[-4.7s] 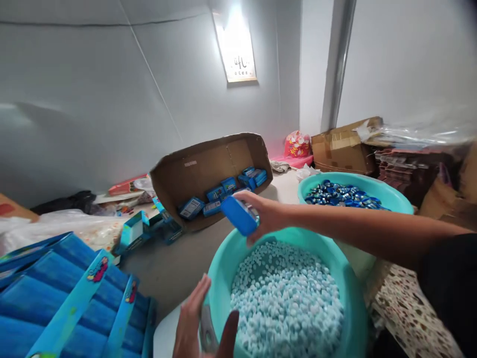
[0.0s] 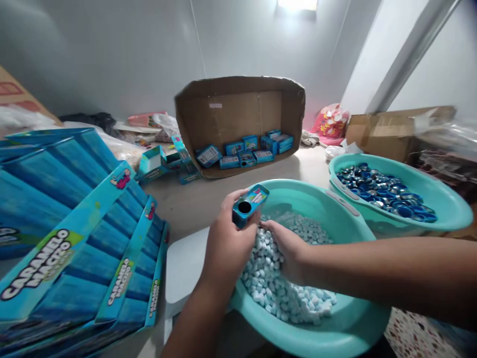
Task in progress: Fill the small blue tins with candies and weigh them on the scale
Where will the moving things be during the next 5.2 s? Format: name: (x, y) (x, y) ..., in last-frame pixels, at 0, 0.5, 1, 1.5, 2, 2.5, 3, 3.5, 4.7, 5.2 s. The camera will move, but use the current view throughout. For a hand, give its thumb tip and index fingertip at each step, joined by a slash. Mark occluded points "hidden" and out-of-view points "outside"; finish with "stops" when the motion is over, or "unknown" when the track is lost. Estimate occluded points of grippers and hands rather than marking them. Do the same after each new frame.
small blue candy tin: (250, 206) (257, 212) (264, 230) (264, 229) (261, 233) (262, 227) (262, 227) (262, 229) (252, 214) (246, 213)
handful of pale blue candies: (267, 252) (294, 192) (277, 199) (276, 198) (273, 207) (271, 219) (274, 215) hidden hidden hidden
left hand: (257, 212)/(249, 192) (266, 219)/(254, 201) (276, 236)/(275, 227) (274, 235)/(274, 228) (274, 234)/(270, 226) (270, 232)/(266, 215) (274, 234)/(267, 216) (276, 235)/(269, 219) (265, 219)/(245, 200) (258, 212)/(235, 195)
right hand: (258, 224)/(247, 234) (288, 171)/(287, 176) (272, 169)/(273, 181) (269, 174)/(270, 183) (265, 176)/(263, 191) (256, 177)/(253, 196) (260, 183)/(243, 201) (263, 177)/(237, 185) (270, 180)/(267, 192) (258, 233)/(245, 239)

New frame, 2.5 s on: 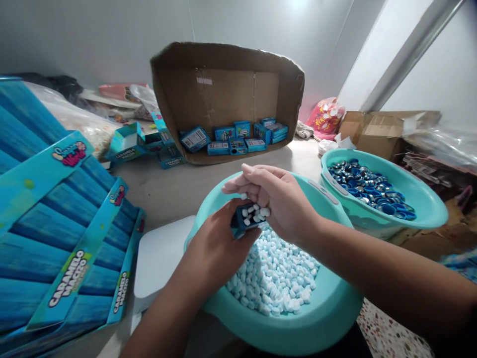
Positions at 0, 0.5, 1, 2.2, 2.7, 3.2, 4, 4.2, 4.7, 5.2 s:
small blue candy tin: (247, 220) (247, 220) (246, 222) (236, 205) (230, 203) (225, 201) (233, 204) (238, 206) (233, 213) (243, 218)
handful of pale blue candies: hidden hidden hidden hidden hidden hidden hidden (265, 286) (261, 209) (254, 185)
left hand: (255, 225)/(252, 206) (259, 228)/(254, 208) (262, 229)/(255, 211) (251, 211)/(230, 189) (243, 203)/(219, 184) (239, 198)/(213, 183) (246, 208)/(225, 187) (250, 211)/(231, 191) (248, 221)/(240, 199) (256, 221)/(248, 204)
right hand: (241, 162)/(237, 184) (246, 169)/(225, 190) (249, 162)/(219, 170) (259, 169)/(255, 182) (243, 225)/(229, 231) (254, 287)/(230, 259) unknown

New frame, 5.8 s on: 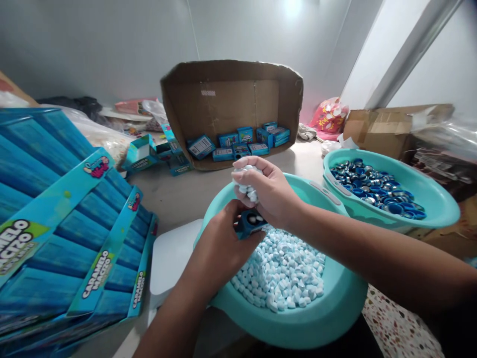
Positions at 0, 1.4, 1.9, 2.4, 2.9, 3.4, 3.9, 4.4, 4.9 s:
small blue candy tin: (251, 223) (250, 221) (249, 220) (250, 222) (246, 220) (246, 218) (239, 212) stops
handful of pale blue candies: (248, 189) (253, 189) (249, 200) (257, 211) (261, 208) (259, 204) (245, 197) (242, 203) hidden
left hand: (263, 228)/(253, 210) (263, 228)/(254, 211) (259, 227)/(251, 214) (261, 230)/(255, 215) (261, 224)/(250, 211) (259, 222)/(251, 202) (254, 212)/(233, 198) (253, 214)/(236, 199) (251, 215)/(236, 200)
right hand: (231, 176)/(238, 167) (246, 165)/(253, 168) (232, 174)/(245, 185) (245, 159)/(253, 183) (241, 171)/(232, 164) (244, 169)/(221, 171) (250, 186)/(264, 194) (247, 193)/(264, 201) (239, 197)/(236, 200)

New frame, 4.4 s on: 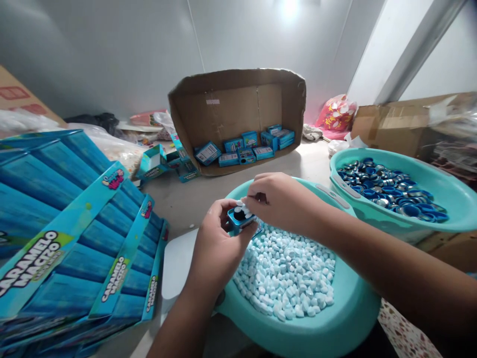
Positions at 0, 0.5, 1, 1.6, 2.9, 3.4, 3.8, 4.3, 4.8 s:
small blue candy tin: (242, 220) (243, 220) (229, 206) (232, 210) stops
left hand: (257, 221)/(240, 206) (255, 221)/(240, 206) (243, 209)/(218, 196) (245, 211)/(222, 196) (245, 213)/(225, 197) (243, 212)/(222, 197) (247, 214)/(228, 200) (247, 214)/(227, 200) (244, 213)/(223, 198)
right hand: (250, 200)/(267, 207) (242, 204)/(239, 207) (264, 187)/(252, 181) (277, 308)/(258, 282) (261, 270)/(247, 249) (241, 272)/(235, 259) (241, 264)/(237, 277) (244, 237)/(240, 252) (247, 229)/(236, 243)

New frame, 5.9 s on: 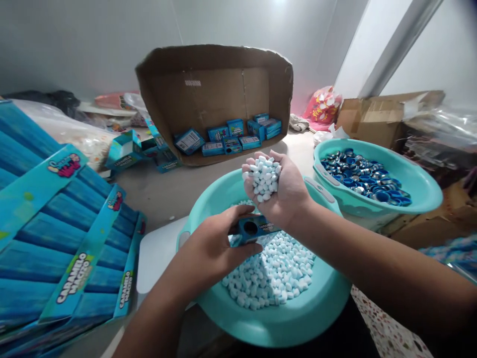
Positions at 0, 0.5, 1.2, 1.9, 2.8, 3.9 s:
small blue candy tin: (254, 230) (244, 224) (242, 225) (242, 226) (240, 225) (231, 210)
handful of pale blue candies: (264, 177) (255, 182) (253, 184) (253, 188) (249, 193) (270, 178)
left hand: (260, 244)/(260, 210) (260, 238)/(253, 207) (259, 239)/(252, 211) (258, 236)/(251, 209) (256, 236)/(251, 209) (234, 215)/(235, 191)
right hand: (264, 154)/(258, 154) (257, 154)/(250, 159) (254, 148)/(248, 164) (254, 151)/(250, 168) (253, 151)/(242, 173) (274, 151)/(266, 156)

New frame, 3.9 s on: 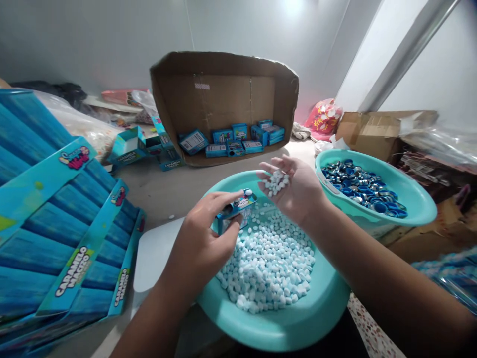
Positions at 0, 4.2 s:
small blue candy tin: (238, 211) (136, 262)
left hand: (240, 216)/(242, 193) (143, 286)/(99, 265)
right hand: (282, 156)/(275, 161) (245, 256)/(231, 253)

